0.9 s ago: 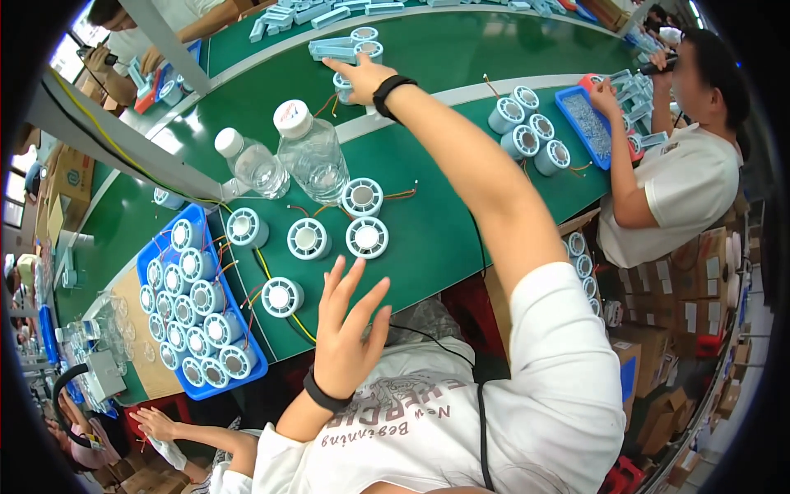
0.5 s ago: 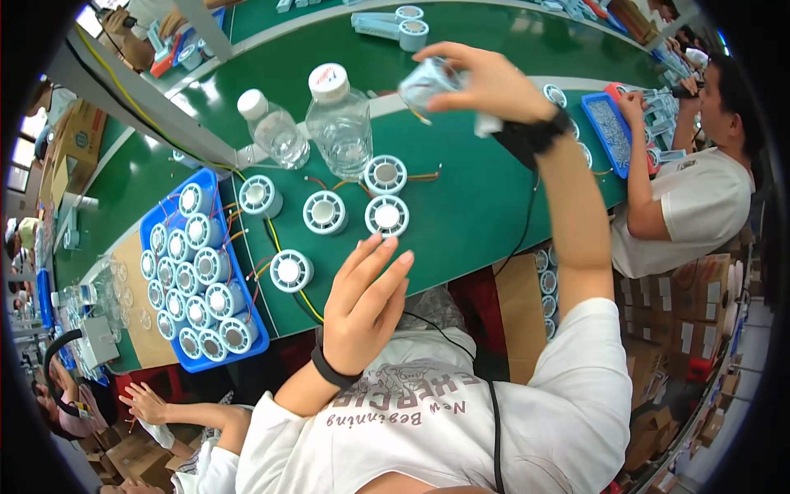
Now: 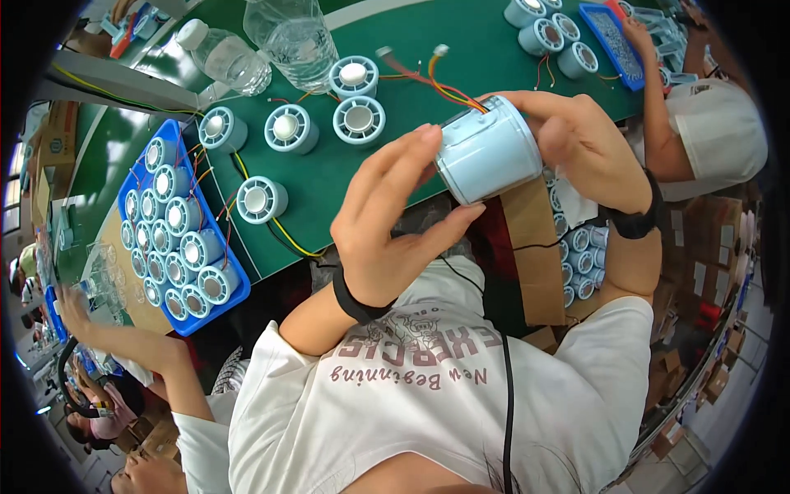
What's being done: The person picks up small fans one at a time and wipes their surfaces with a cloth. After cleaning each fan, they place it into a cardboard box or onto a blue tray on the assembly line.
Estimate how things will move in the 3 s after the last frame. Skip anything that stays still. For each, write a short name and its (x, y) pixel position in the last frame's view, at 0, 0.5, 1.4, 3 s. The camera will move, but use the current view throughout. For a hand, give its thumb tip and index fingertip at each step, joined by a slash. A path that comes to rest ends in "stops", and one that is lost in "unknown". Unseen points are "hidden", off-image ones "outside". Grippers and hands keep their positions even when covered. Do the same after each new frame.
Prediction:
light blue cylindrical fan with wires: (488, 151) (490, 189) (565, 72) hidden
small white cloth: (516, 65) (580, 172) hidden (549, 28)
left hand: (465, 210)/(430, 128) (437, 203)/(465, 177) (397, 182)/(414, 151) (434, 179)/(404, 107)
right hand: (528, 152)/(489, 94) (528, 222)/(488, 111) (554, 65)/(584, 54) (529, 93)/(453, 7)

